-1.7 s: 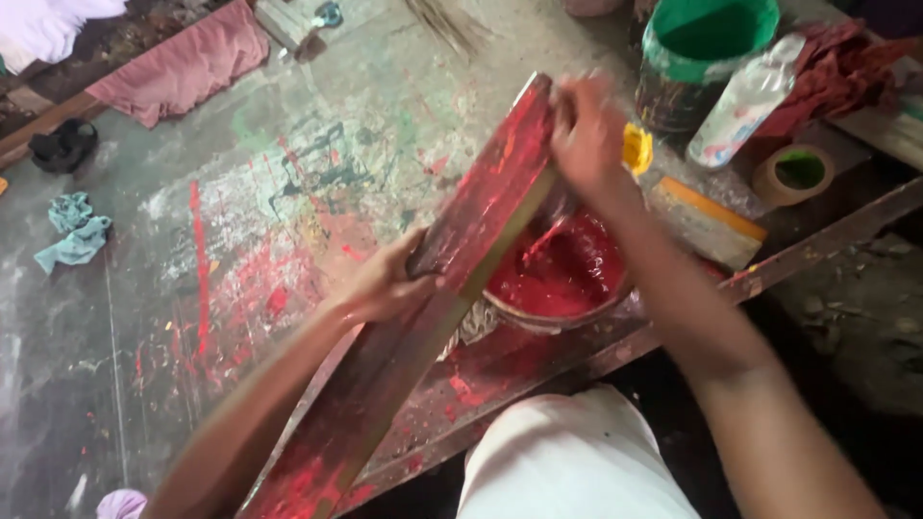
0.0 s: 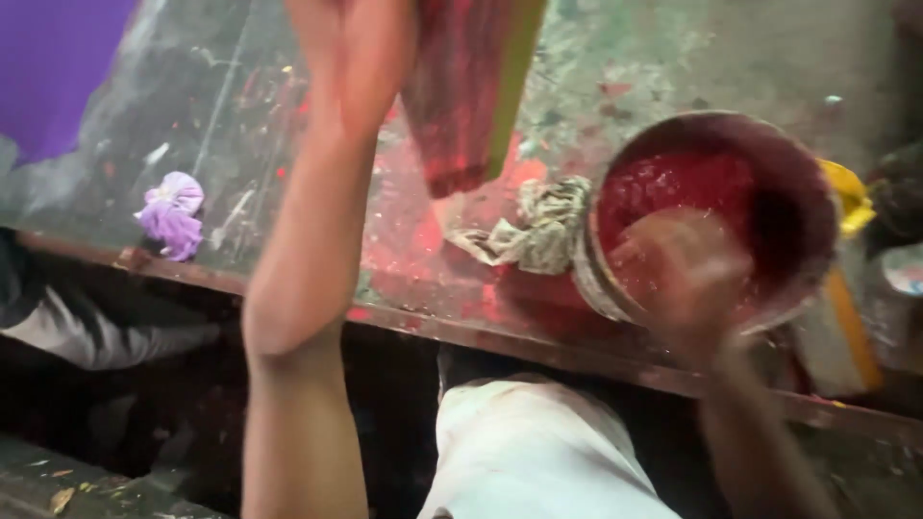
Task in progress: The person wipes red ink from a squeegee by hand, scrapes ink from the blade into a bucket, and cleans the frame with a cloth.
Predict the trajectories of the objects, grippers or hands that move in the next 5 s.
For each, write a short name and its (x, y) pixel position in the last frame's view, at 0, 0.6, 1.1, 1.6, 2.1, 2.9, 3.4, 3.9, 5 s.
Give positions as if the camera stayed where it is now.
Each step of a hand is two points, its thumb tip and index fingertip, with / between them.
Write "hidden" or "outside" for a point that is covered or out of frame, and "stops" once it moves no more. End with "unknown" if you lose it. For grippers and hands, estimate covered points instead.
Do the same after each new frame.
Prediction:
long wooden squeegee with green blade: hidden (341, 154) (386, 221) (369, 203) (353, 221) (357, 202) stops
stained off-white rag: (534, 228) (500, 228) (367, 182) (427, 77) (376, 169) outside (452, 142) (455, 170) (471, 138)
right hand: (621, 251)/(631, 235) (519, 220)/(532, 202) (377, 204)/(385, 183) (424, 113)/(428, 88) (364, 218)/(351, 209) outside unknown

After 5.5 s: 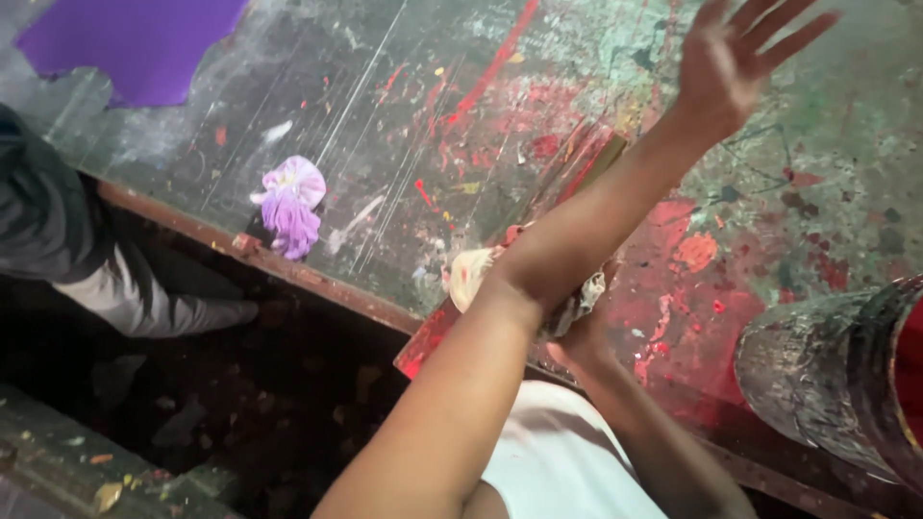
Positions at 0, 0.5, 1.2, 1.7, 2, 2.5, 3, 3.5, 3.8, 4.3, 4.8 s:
long wooden squeegee with green blade: (531, 216) (531, 216) (531, 216) (531, 216) (531, 216) (531, 216) (509, 229) (515, 219) (512, 226) (500, 248) (532, 244)
stained off-white rag: (526, 281) (575, 221) (420, 359) (422, 355) (435, 347) (429, 381) (499, 256) (594, 102) (503, 233) (567, 131) (685, 316)
right hand: (613, 264)/(552, 243) (577, 214)/(567, 189) (426, 360)/(421, 335) (404, 387)/(412, 347) (419, 379)/(420, 360) (430, 405)/(427, 400) (503, 266)/(522, 243) (566, 101)/(587, 84) (502, 229)/(504, 217) (557, 134)/(560, 117) (709, 308)/(699, 304)

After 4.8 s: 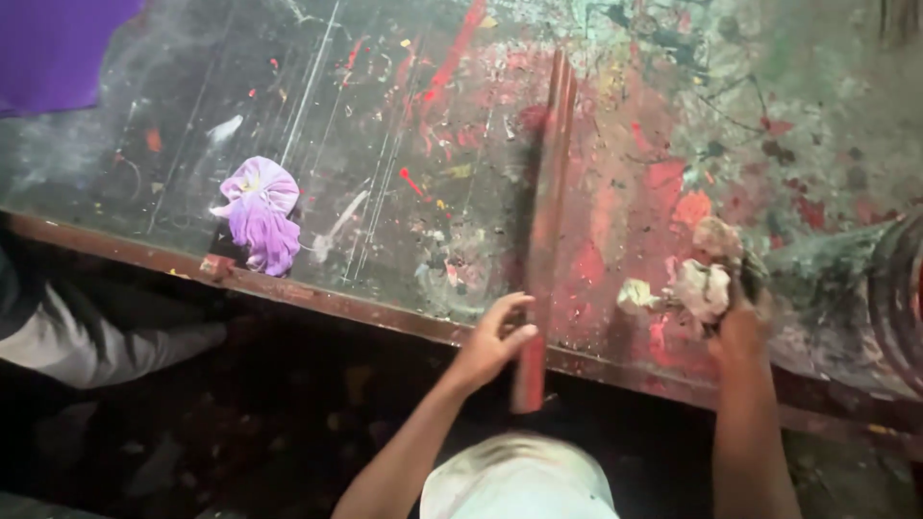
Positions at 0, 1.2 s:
long wooden squeegee with green blade: (545, 231) (597, 247)
stained off-white rag: (699, 281) (604, 98)
left hand: (530, 329)/(526, 299) (535, 309)/(506, 279)
right hand: (723, 270)/(712, 268) (585, 100)/(609, 67)

